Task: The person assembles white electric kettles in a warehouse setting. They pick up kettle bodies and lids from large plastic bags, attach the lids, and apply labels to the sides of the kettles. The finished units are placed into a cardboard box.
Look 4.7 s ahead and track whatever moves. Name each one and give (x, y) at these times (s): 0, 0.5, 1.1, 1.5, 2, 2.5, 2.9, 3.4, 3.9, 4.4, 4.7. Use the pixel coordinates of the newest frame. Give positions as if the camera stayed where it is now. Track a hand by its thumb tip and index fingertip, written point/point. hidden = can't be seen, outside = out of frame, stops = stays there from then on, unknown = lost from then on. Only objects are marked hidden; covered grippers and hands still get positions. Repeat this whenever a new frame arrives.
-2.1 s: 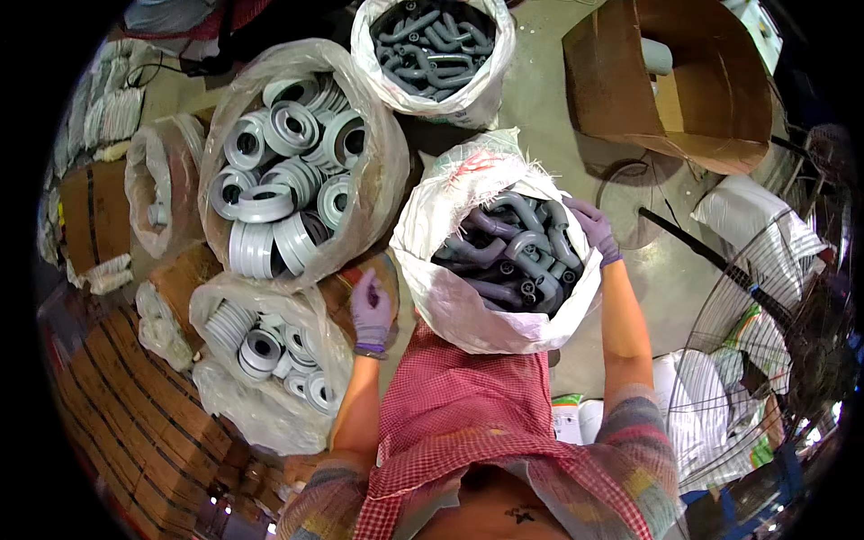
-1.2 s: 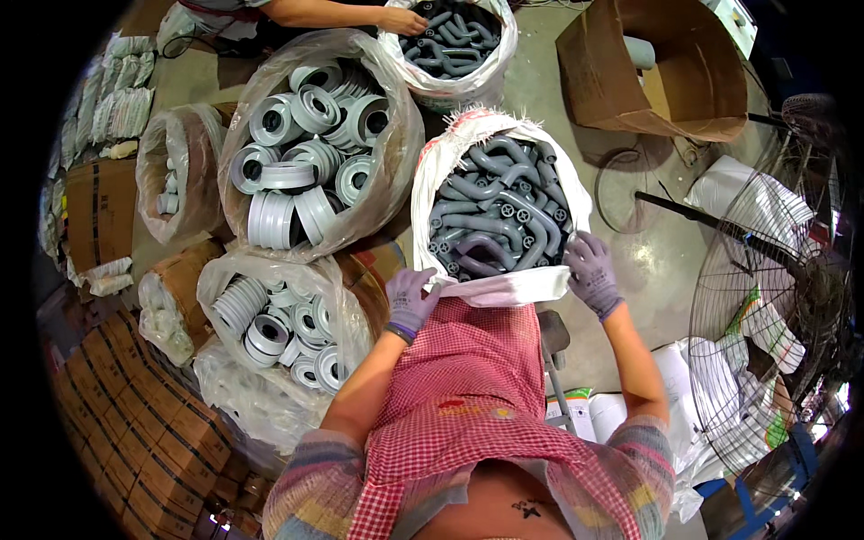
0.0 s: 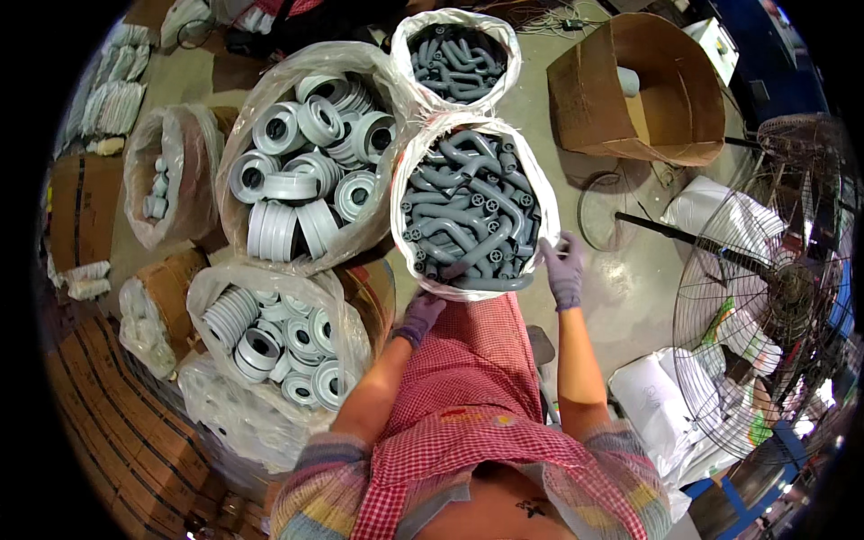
full white woven sack of grey handles with frayed rim: (473, 207) (460, 190) (459, 198) (459, 198) (459, 198) (459, 198) (459, 198) (458, 199) (466, 208) (475, 188) (471, 114)
smaller white woven sack of grey handles with green print: (456, 62) (456, 62) (456, 62) (455, 68) (492, 79) (585, 82) stops
left hand: (439, 303)/(439, 295) (421, 275)/(421, 265) (357, 138)/(350, 134) (423, 41)/(391, 34) (433, 66)/(427, 84) (573, 44)/(562, 48) (511, 18)/outside (396, 194)/(381, 185) (386, 181)/(382, 182) (382, 196)/(396, 195) (381, 108)/(385, 116)
right hand: (543, 243)/(559, 238) (545, 219)/(530, 211) (537, 127)/(534, 130) (493, 107)/(483, 106) (539, 93)/(534, 89) (615, 149)/(610, 144) (622, 150)/(612, 142) (524, 219)/(543, 200) (550, 208)/(538, 200) (547, 145)/(543, 143) (549, 63)/(542, 70)

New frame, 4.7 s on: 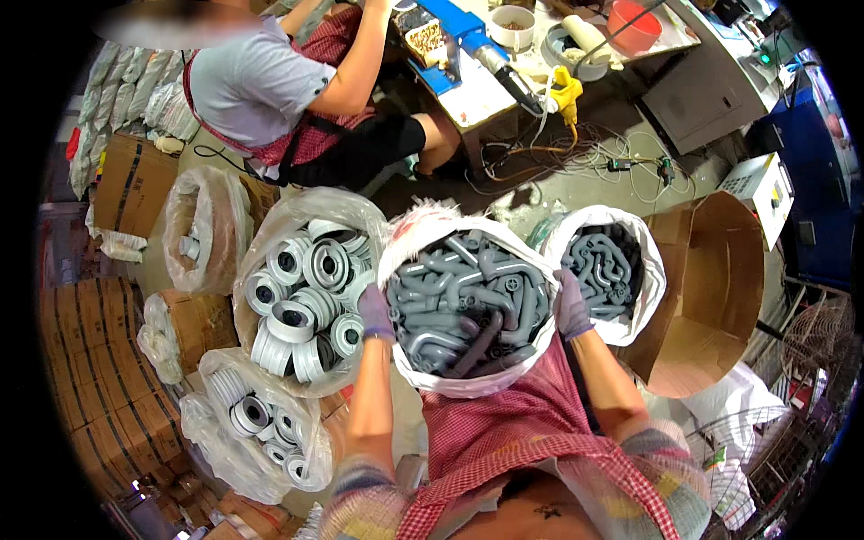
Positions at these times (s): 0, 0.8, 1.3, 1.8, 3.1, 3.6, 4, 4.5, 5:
full white woven sack of grey handles with frayed rim: (468, 304) (475, 256) (479, 241) (477, 250) stops
left hand: (377, 287)/(382, 293) (395, 212)/(396, 220) (406, 288)/(381, 275) (419, 294)/(408, 291) outside outside outside outside outside
right hand: (557, 272)/(548, 278) (566, 228)/(561, 242) (515, 288)/(531, 260) (524, 354)/(523, 329) (253, 513)/(252, 513) outside outside outside outside

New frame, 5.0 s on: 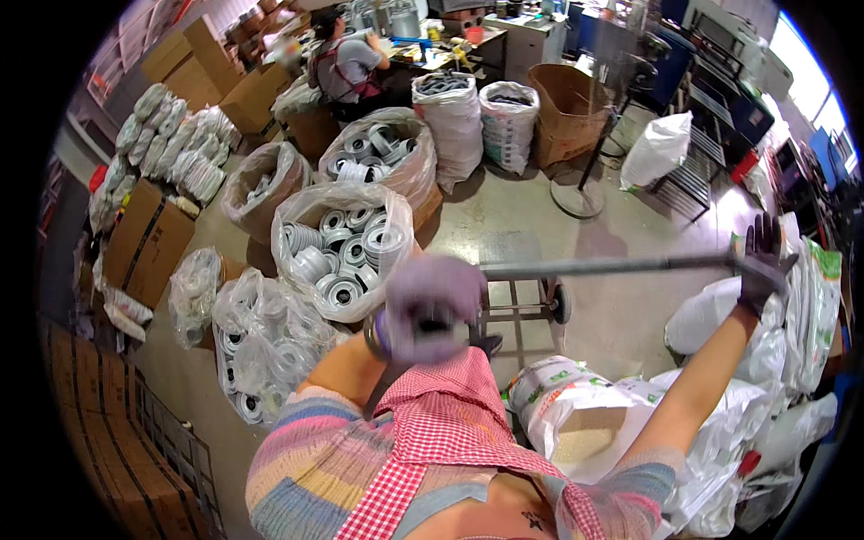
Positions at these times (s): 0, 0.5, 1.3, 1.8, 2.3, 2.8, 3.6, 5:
grey metal hand truck: (520, 283) (480, 251) (338, 392) (304, 516) (269, 537) outside (218, 534) outside
left hand: (456, 340)/(464, 315) (272, 180)/(299, 190) (171, 366)/(189, 370) (179, 407)/(194, 407) (158, 483)/(169, 484) (161, 516)/(169, 515) (139, 462)/(146, 464) outside
right hand: (798, 258)/(774, 228) (578, 493)/(546, 443) outside outside outside outside outside outside

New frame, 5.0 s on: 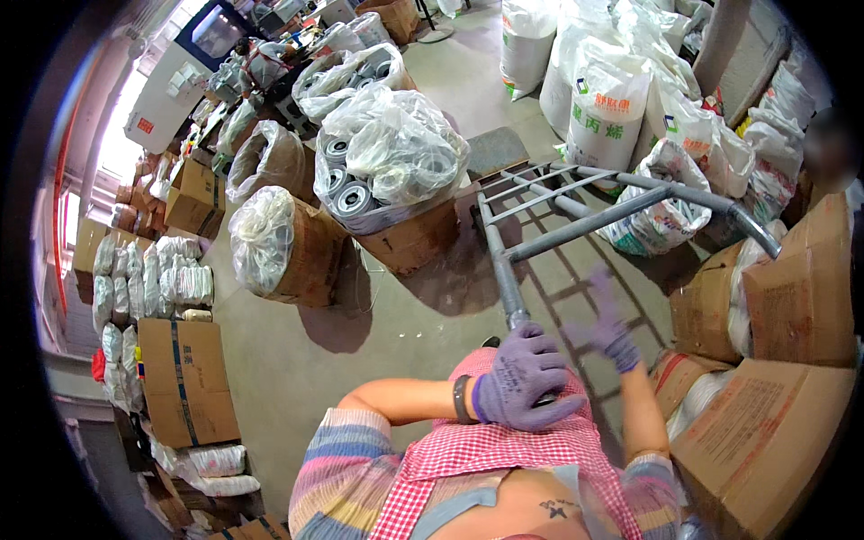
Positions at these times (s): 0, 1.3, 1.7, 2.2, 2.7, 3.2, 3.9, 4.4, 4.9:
grey metal hand truck: (553, 209) (668, 391) (692, 386) (650, 306) stops
left hand: (574, 404)/(551, 392) (489, 360)/(507, 345) (493, 350)/(507, 331) (446, 216)/(439, 200) (461, 208)/(471, 197) (467, 187)/(465, 187) (386, 60)/(388, 66) (381, 58)/(372, 66) (383, 83)/(380, 88)
right hand: (575, 318)/(591, 273) (692, 520)/(706, 519) (741, 511)/(748, 531) (670, 305)/(702, 299) (744, 184)/(763, 175) (522, 10)/(518, 6) (392, 49)/(387, 48) (399, 51)/(394, 53) (402, 51)/(394, 53)

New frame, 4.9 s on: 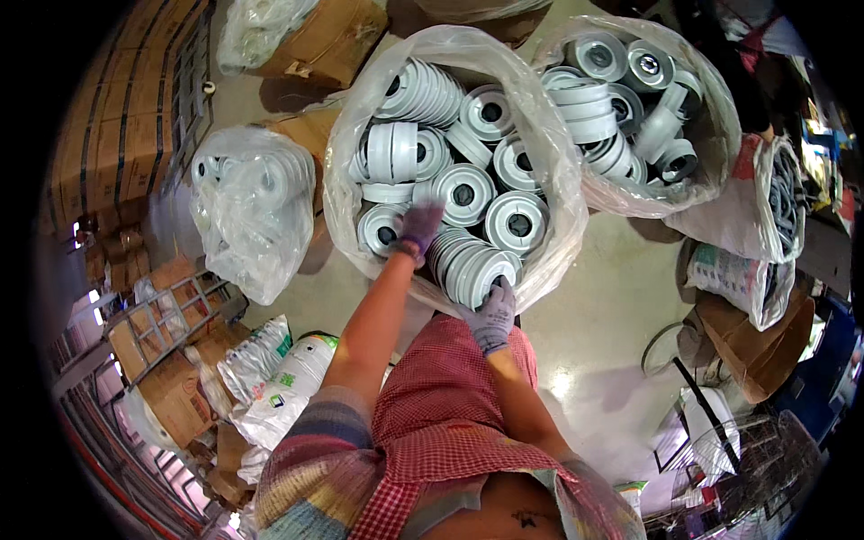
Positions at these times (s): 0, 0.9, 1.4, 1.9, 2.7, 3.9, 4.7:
stack of white kettle lids: (470, 266) (449, 256) (467, 240) (464, 234) (676, 97) (628, 100) hidden
short stack of white kettle lids: (391, 151) (391, 151) (391, 151) (391, 151) (391, 151) (386, 161) (640, 105)
left hand: (433, 220)/(440, 206) (435, 278)/(439, 261) (428, 264)/(415, 268) (428, 296)/(407, 287) (648, 172)/(646, 160) (350, 160)/(348, 162) (628, 144)/(618, 120)
right hand: (460, 304)/(492, 284) (432, 294)/(450, 263) (490, 242)/(497, 216) (501, 240)/(507, 208) (692, 139)/(708, 118) (418, 171)/(429, 147) (659, 148)/(675, 141)

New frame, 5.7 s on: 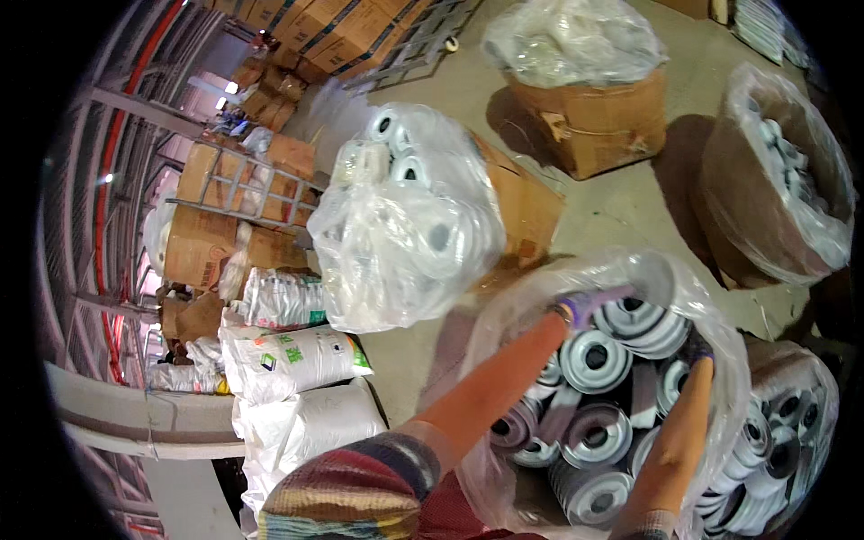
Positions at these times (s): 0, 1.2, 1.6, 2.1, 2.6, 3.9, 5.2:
long stack of white kettle lids: (641, 321) (637, 498) (763, 502) (750, 522) (730, 508) (756, 518) hidden
small stack of white kettle lids: hidden hidden hidden hidden hidden (638, 472) (599, 406)
left hand: (621, 318)/(635, 291) (599, 412)/(607, 391) (793, 449)/(802, 423) (809, 415)/(812, 386) (724, 512)/(767, 471) (742, 526)/(780, 500) (562, 408)/(569, 398)
right hand: (679, 337)/(689, 321) (684, 522)/(686, 516) outside/(713, 539) outside (671, 516)/(680, 510) unknown

